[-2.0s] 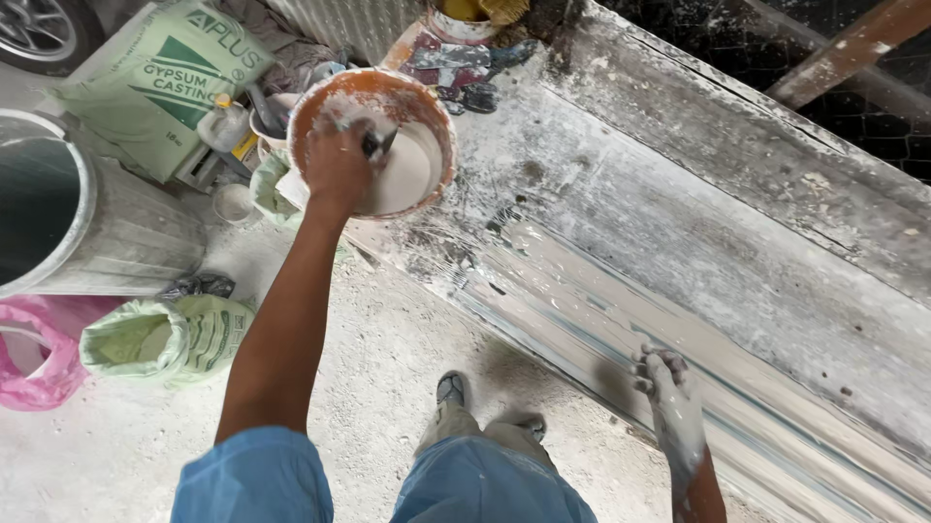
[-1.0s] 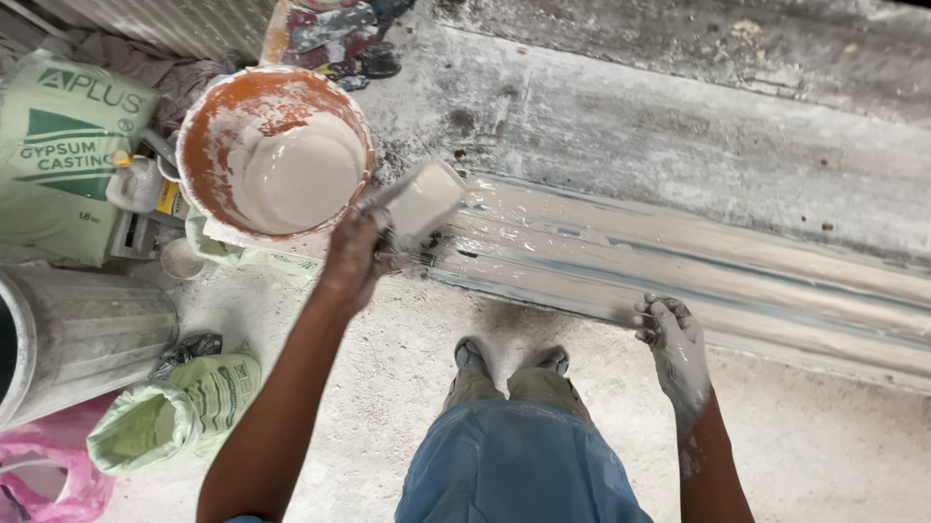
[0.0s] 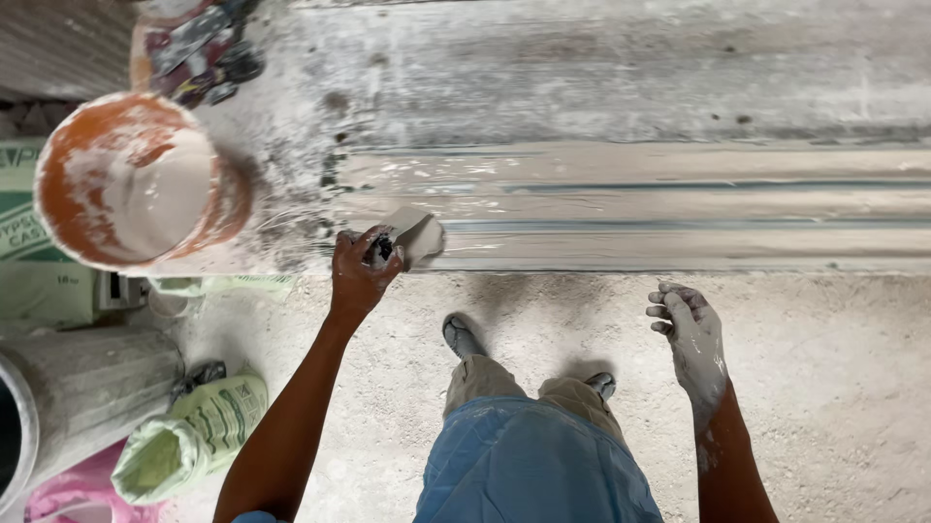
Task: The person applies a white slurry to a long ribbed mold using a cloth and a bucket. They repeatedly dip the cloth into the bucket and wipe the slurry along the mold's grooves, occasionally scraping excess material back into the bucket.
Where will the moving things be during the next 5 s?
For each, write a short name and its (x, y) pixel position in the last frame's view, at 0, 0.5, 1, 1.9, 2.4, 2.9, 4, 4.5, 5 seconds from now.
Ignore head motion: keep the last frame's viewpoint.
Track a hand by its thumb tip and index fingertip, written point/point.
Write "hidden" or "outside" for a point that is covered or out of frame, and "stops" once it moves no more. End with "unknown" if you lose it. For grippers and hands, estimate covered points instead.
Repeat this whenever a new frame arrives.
metal scoop with dark handle: (407, 238) (684, 217) outside outside outside outside (626, 182) (415, 183) (326, 159)
left hand: (400, 255)/(386, 228) (670, 222)/(665, 191) (912, 219)/(921, 183) outside outside outside (638, 188)/(620, 176) (415, 200)/(382, 188) (333, 181)/(335, 188)
right hand: (674, 297)/(664, 290) (926, 351)/(908, 341) outside outside outside outside (775, 153)/(761, 139) (573, 170)/(556, 163) (429, 214)/(408, 195)

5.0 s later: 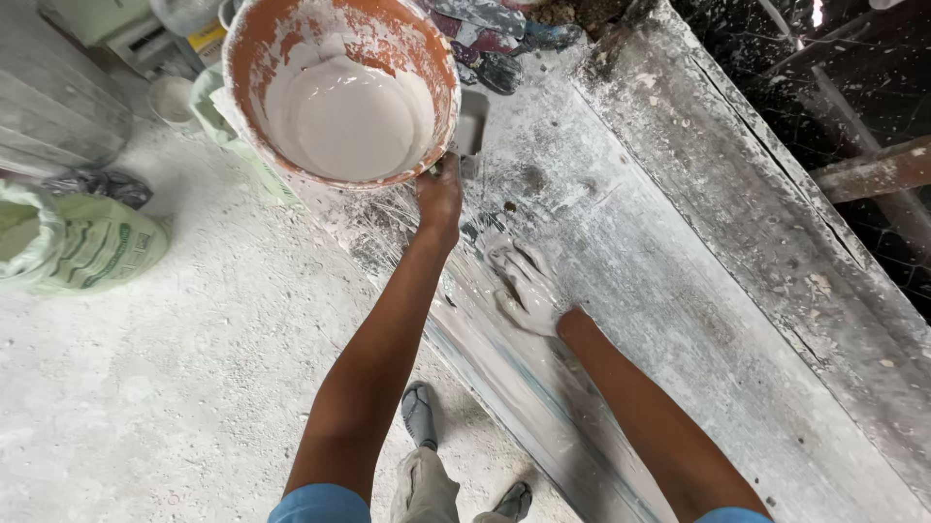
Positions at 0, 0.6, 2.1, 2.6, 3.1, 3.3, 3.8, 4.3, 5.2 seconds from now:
left hand: (454, 158)/(440, 155) (417, 251)/(382, 236) outside outside outside outside outside outside outside
right hand: (501, 293)/(503, 256) (487, 277)/(488, 242) outside outside outside outside outside outside outside

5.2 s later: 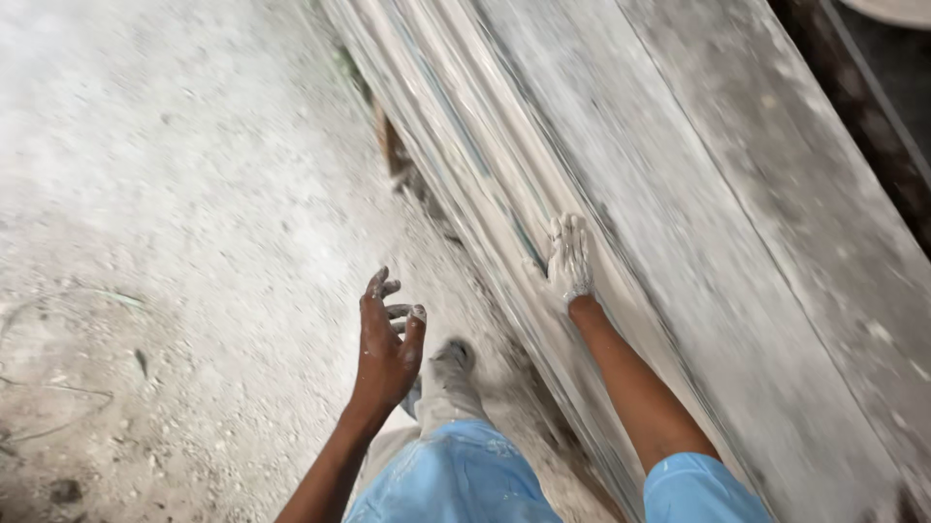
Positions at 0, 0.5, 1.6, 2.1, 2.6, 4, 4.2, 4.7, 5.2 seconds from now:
left hand: (414, 314)/(382, 271) (357, 131)/(322, 105) outside outside outside (433, 258)/(409, 217) (458, 335)/(433, 292) (526, 511)/(501, 457) outside
right hand: (527, 257)/(560, 213) (433, 67)/(455, 16) outside outside outside (538, 266)/(538, 228) (573, 327)/(574, 288) (644, 510)/(647, 469) outside

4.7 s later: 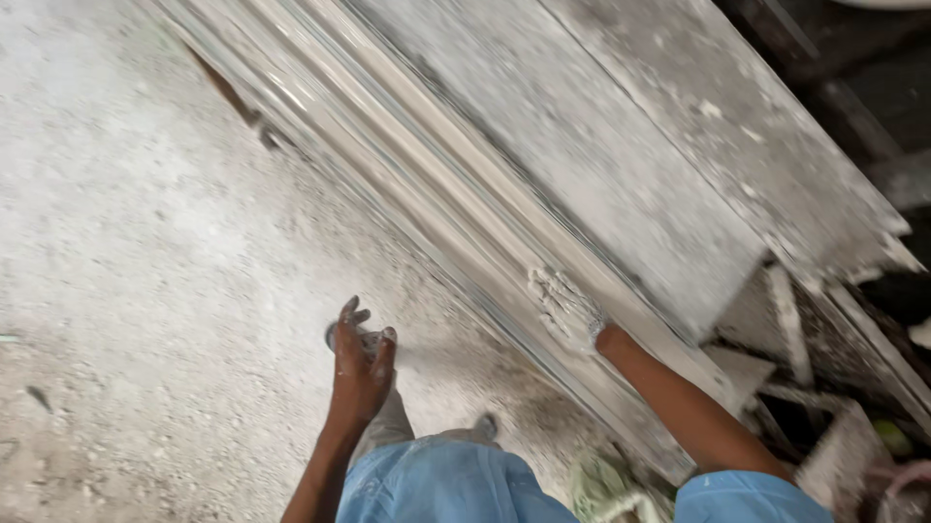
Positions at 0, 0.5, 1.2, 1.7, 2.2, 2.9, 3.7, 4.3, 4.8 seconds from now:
left hand: (389, 332)/(353, 296) (533, 438)/(494, 397) (586, 453)/(550, 409) (570, 451)/(533, 409) (409, 388)/(369, 359) (210, 233)/(162, 215) outside outside outside
right hand: (541, 315)/(531, 278) (671, 385)/(662, 389) (697, 420)/(692, 413) (690, 414)/(694, 394) (529, 329)/(555, 277) (293, 101)/(299, 38) outside outside outside

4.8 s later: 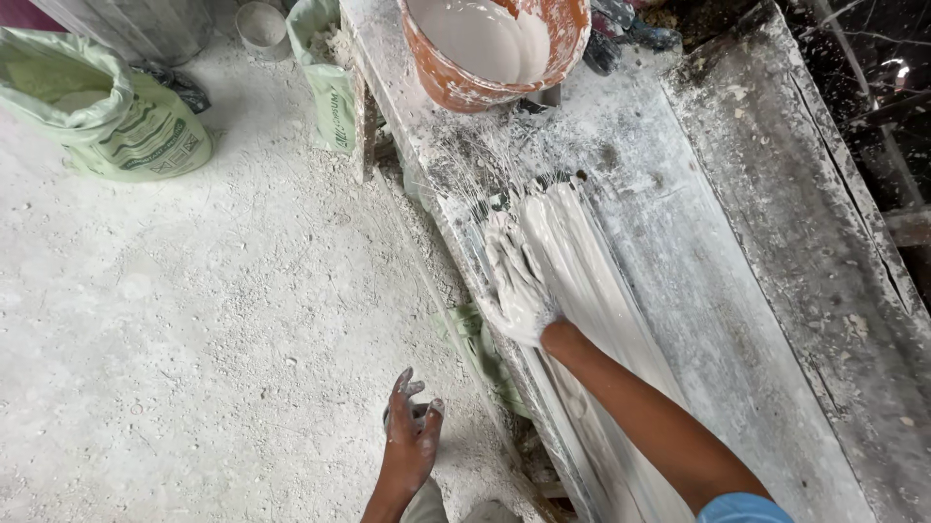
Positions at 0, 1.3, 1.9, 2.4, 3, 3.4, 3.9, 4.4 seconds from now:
left hand: (436, 404)/(407, 371) outside outside outside outside outside outside outside
right hand: (480, 290)/(493, 235) (579, 505)/(590, 452) outside outside outside outside outside outside

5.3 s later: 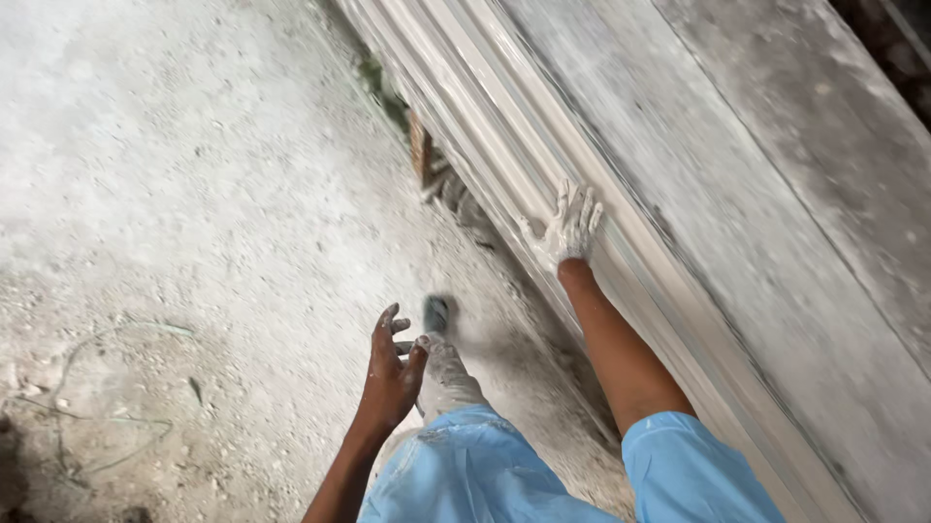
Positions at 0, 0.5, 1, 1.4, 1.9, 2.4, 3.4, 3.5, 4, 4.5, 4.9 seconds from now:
long ribbed mold: (604, 261) (604, 261) (604, 261) (604, 261) (604, 261) (457, 155) (476, 195) (475, 198) (483, 186) (475, 174) (483, 170)
left hand: (423, 342)/(394, 305) (358, 163)/(330, 135) (289, 9)/outside outside outside (356, 37)/(357, 48) (435, 41)/(453, 31) (474, 68)/(490, 59) (518, 90)/(514, 89) (519, 78)/(511, 78) (492, 32)/(512, 9)
right hand: (521, 220)/(569, 179) (403, 61)/(437, 11) outside outside outside (446, 202)/(432, 197) (450, 219)/(442, 217) (450, 220)/(442, 216) (445, 212)/(429, 214) (445, 211)/(430, 211) (453, 184)/(437, 197)

